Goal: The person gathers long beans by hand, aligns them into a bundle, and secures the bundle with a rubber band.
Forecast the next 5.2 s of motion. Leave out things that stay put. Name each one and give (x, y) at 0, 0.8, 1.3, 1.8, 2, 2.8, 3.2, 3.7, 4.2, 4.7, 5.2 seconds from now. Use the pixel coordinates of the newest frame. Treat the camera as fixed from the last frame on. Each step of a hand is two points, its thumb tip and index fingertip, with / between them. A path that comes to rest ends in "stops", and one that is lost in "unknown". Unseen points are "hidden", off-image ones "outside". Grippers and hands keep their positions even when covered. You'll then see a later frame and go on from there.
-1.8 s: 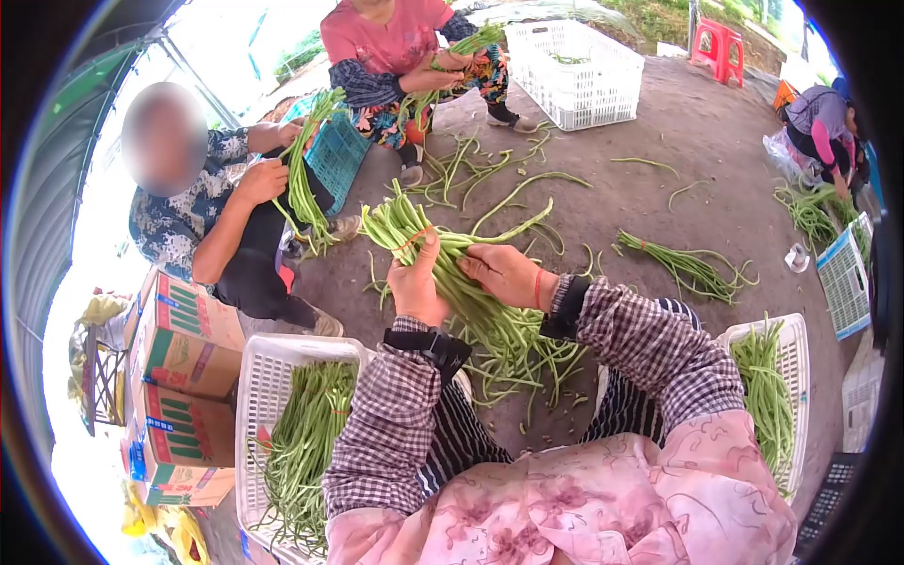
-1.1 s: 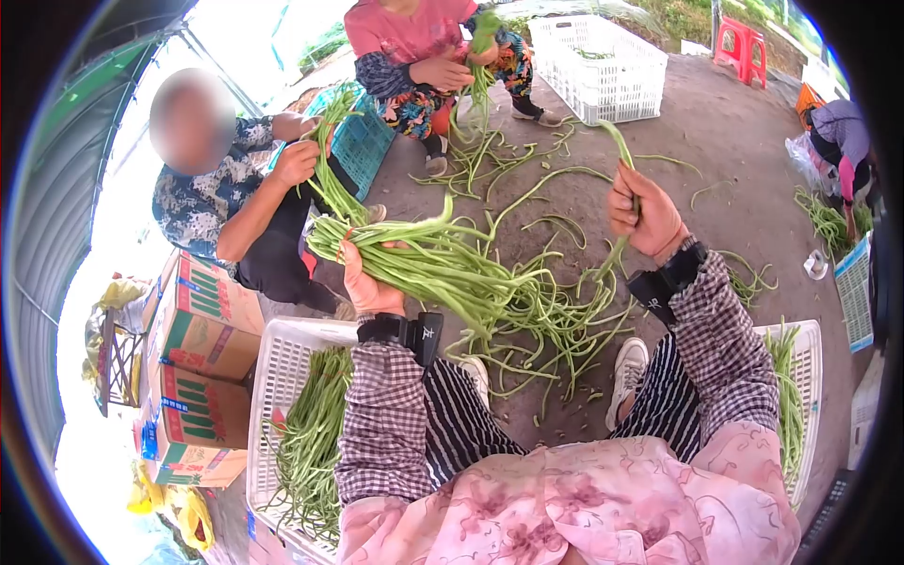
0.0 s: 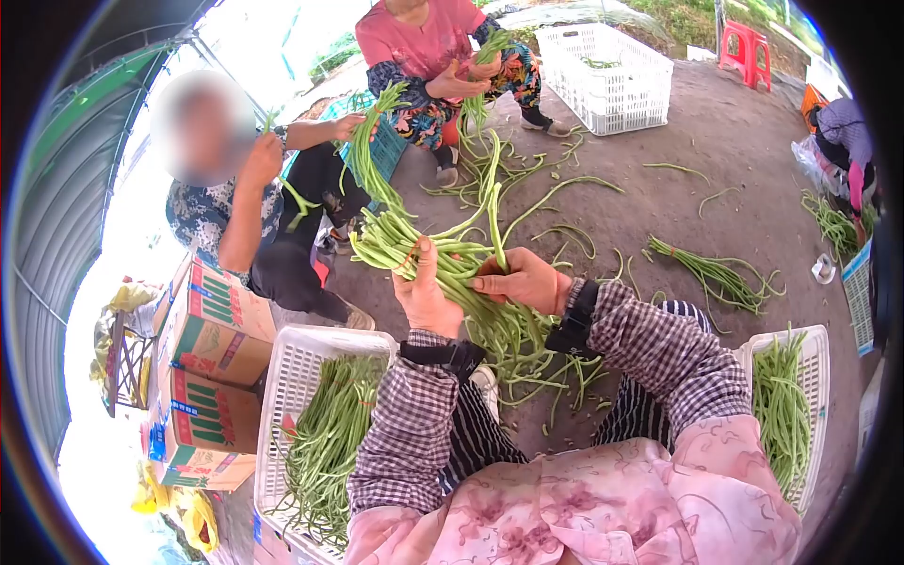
handful of loose long beans: (499, 251) (498, 257) (493, 247) (496, 249) (494, 253) (569, 205) (512, 255) (517, 245) (513, 262) (571, 229) (498, 258)
left hand: (421, 243)/(418, 237) (405, 241)/(414, 241) (448, 245)/(429, 226) (463, 267)/(446, 225) (457, 273)/(445, 228) (385, 260)/(376, 239) (438, 250)/(432, 227) (442, 253)/(422, 231) (419, 253)/(405, 236) (383, 252)/(379, 232) (439, 255)/(421, 224)
right hand: (477, 285)/(470, 285) (491, 291)/(480, 291) (481, 266)/(482, 281) (478, 264)/(479, 279) (477, 265)/(478, 282) (546, 207)/(550, 214) (503, 277)/(501, 255) (509, 265)/(498, 248) (502, 284)/(507, 284) (551, 229)/(542, 238) (491, 286)/(486, 273)

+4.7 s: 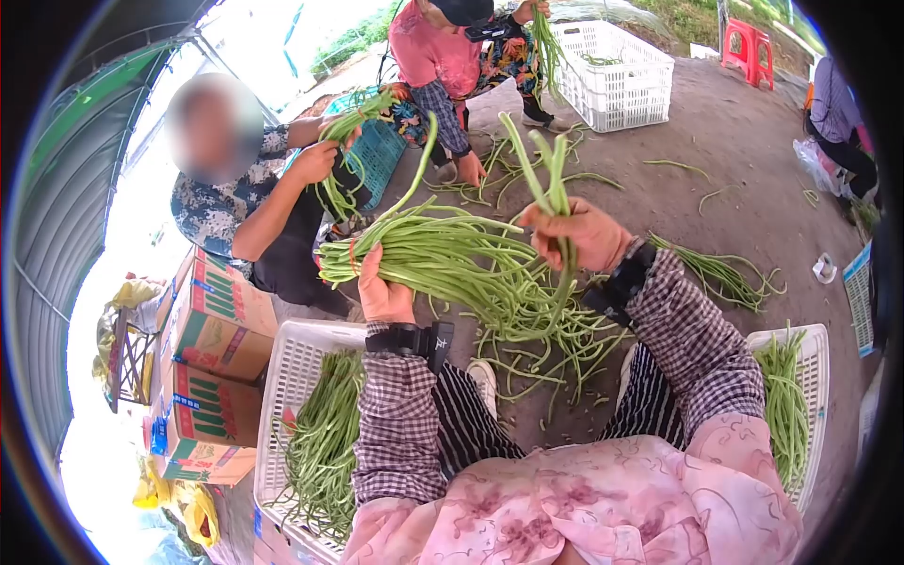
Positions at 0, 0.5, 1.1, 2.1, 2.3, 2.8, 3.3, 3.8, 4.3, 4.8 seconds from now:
thick banded bundle of light green long beans: (441, 257) (459, 266) (454, 263) (457, 255) (443, 247) (468, 242) (463, 274) (438, 253) (463, 265) (474, 270)
handful of loose long beans: (559, 220) (490, 250) (521, 264) (494, 232) (487, 236) (508, 227) (491, 240) (571, 172) (501, 227) (498, 229)
left hand: (378, 245)/(374, 225) (431, 247)/(414, 217) (402, 250)/(386, 227) (439, 253)/(421, 204) (415, 228)/(417, 210) (429, 222)/(442, 202) (433, 245)/(446, 215) (403, 245)/(399, 217) (431, 257)/(445, 208) (459, 250)/(461, 232)
right hand: (539, 220)/(531, 230) (483, 278)/(479, 265) (512, 281)/(521, 282) (472, 261)/(463, 250) (468, 278)/(462, 232) (488, 245)/(486, 247) (476, 250)/(468, 260) (549, 172)/(559, 162) (483, 250)/(473, 232) (476, 245)/(470, 247)

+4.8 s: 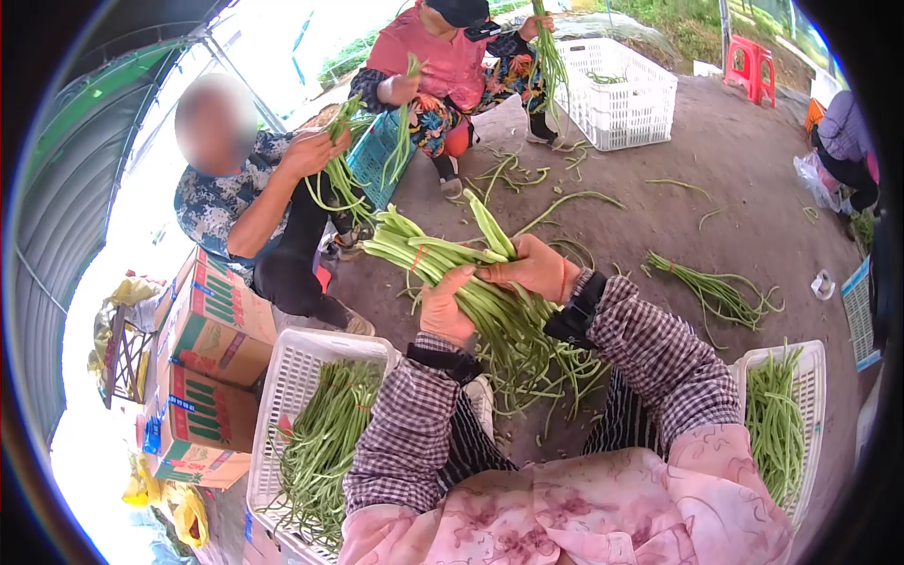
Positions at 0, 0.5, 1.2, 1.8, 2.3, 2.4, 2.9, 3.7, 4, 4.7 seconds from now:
thick banded bundle of light green long beans: (477, 288) (470, 292) (468, 281) (476, 287) (458, 288) (437, 285) (466, 279) (470, 280) (472, 274) (468, 304)
handful of loose long beans: (503, 249) (511, 257) (508, 257) (521, 252) (527, 260) (558, 252) (510, 256) (509, 256) (502, 258) (526, 263)
left hand: (464, 268)/(466, 249) (442, 266)/(458, 250) (429, 247)/(428, 238) (460, 263)/(451, 241) (421, 262)/(423, 253) (386, 257)/(390, 250) (437, 257)/(434, 242) (445, 246)/(452, 239) (450, 245)/(463, 238) (470, 286)/(472, 264)
right hand: (481, 264)/(475, 265) (500, 287)/(497, 290) (486, 288)/(487, 277) (502, 256)/(495, 258) (515, 284)/(520, 290) (545, 269)/(544, 274) (489, 282)/(491, 271) (491, 287)/(486, 275) (484, 295)/(481, 279) (515, 282)/(509, 280)

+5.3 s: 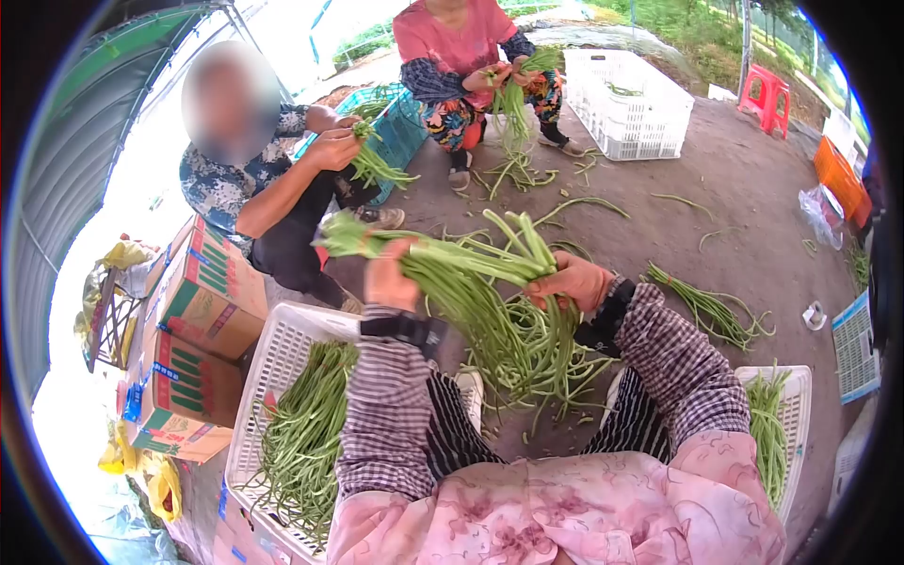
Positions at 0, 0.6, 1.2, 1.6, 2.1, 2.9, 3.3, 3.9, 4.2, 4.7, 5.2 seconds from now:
thick banded bundle of light green long beans: (455, 288) (416, 287) (466, 289) (457, 298) (468, 299) (503, 292) (489, 281) (488, 275) (503, 288) (519, 296) (520, 317)
handful of loose long beans: (545, 271) (762, 233) hidden (763, 463) hidden hidden hidden hidden hidden hidden hidden
single long bean: hidden hidden hidden hidden hidden hidden hidden hidden hidden (514, 223) (544, 230)
left hand: (408, 243)/(412, 240) (391, 245)/(376, 232) (439, 230)/(440, 230) (439, 236)/(443, 239) (446, 239)/(449, 241) (482, 253)/(500, 228) (489, 254)/(501, 241) (485, 243)/(484, 233) (476, 232)/(490, 237) (528, 264)/(527, 256) (542, 322)/(542, 296)
right hand: (531, 284)/(525, 287) (764, 207)/(756, 199) unknown

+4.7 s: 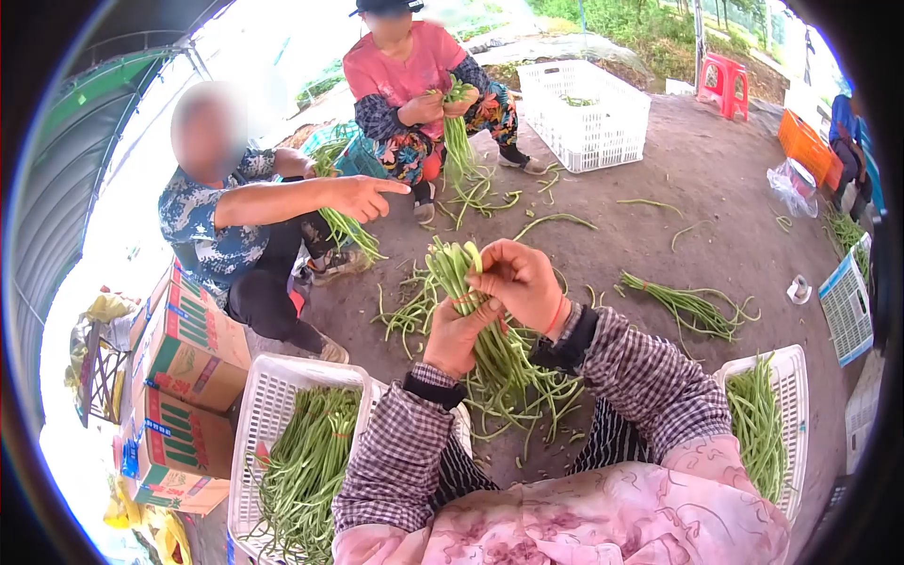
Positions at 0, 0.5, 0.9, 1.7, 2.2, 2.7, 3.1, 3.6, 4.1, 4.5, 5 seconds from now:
thick banded bundle of light green long beans: (489, 333) (492, 352) (498, 364) (511, 338) (451, 303) (424, 303) (430, 298) (443, 295) (447, 327) (471, 349) (447, 318)
thin banded bundle of dark green long beans: (681, 302) (681, 302) (681, 302) (681, 302) (681, 302) (681, 302) (666, 301) (657, 300) (662, 235) (501, 336) (439, 291)
single long bean: (475, 263) (506, 264) (527, 272) hidden hidden hidden hidden hidden hidden hidden hidden
left hand: (493, 301)/(492, 292) (514, 355)/(512, 329) (500, 343)/(503, 321) (516, 307)/(515, 294) (393, 269)/(395, 270) (369, 303)/(365, 288) (375, 289)/(377, 278) (400, 283)/(405, 272) (408, 304)/(417, 282) (448, 325)/(477, 277) (388, 295)/(393, 266)
right hand: (470, 283)/(478, 270) (498, 252)/(507, 257) (531, 247)/(530, 246) (533, 372)/(510, 362) (647, 298)/(654, 300) (653, 301)/(661, 282) (647, 307)/(657, 286) (646, 303)/(653, 292) (639, 231)/(644, 209) (485, 302)/(489, 336) (523, 278)/(519, 288)

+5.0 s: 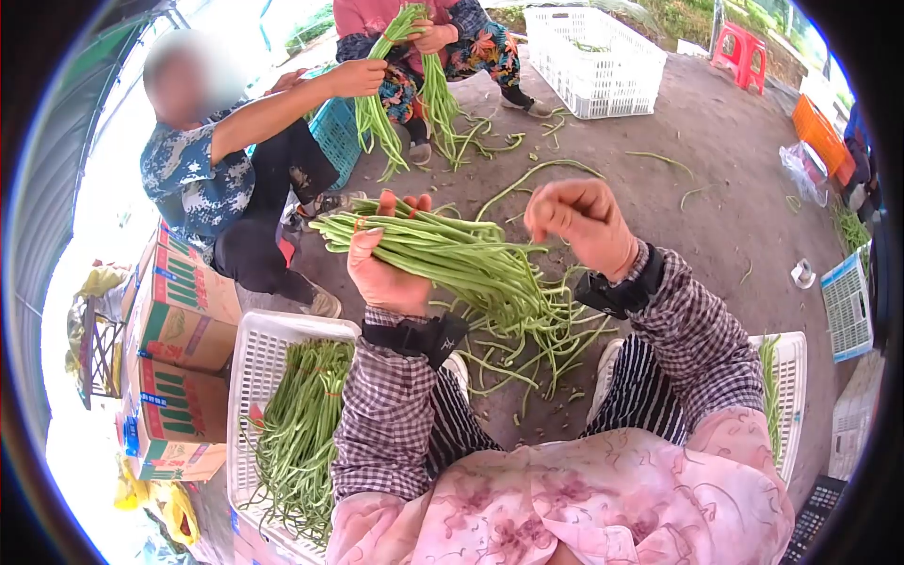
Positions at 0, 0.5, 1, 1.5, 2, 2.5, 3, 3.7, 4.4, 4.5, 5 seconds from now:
thick banded bundle of light green long beans: (446, 260) (450, 263) (436, 251) (436, 256) (431, 254) (445, 268) (492, 294) (506, 299) (513, 329) (511, 330) (499, 319)
thin banded bundle of dark green long beans: (438, 223) (425, 209) (411, 205) (398, 202) (386, 199) (416, 191) (521, 224) (534, 210) (546, 242) (541, 243) (504, 229)
left hand: (377, 233)/(383, 200) (365, 229)/(378, 203) (349, 228)/(363, 200) (351, 225)/(358, 199) (365, 226)/(374, 203) (412, 258)/(425, 236) (478, 288)/(495, 270) (506, 288)/(522, 273) (519, 311)/(528, 295) (513, 317)/(524, 298) (502, 296)/(506, 282)
right hand: (540, 214)/(534, 226) (502, 266)/(483, 259) (516, 251)/(500, 219) (488, 326)/(493, 307) (498, 289)/(508, 269) (535, 292)/(528, 288) (499, 225)/(481, 219) (504, 210)/(488, 229) (511, 156)/(515, 174) (520, 145)/(519, 164) (502, 236)/(507, 227)

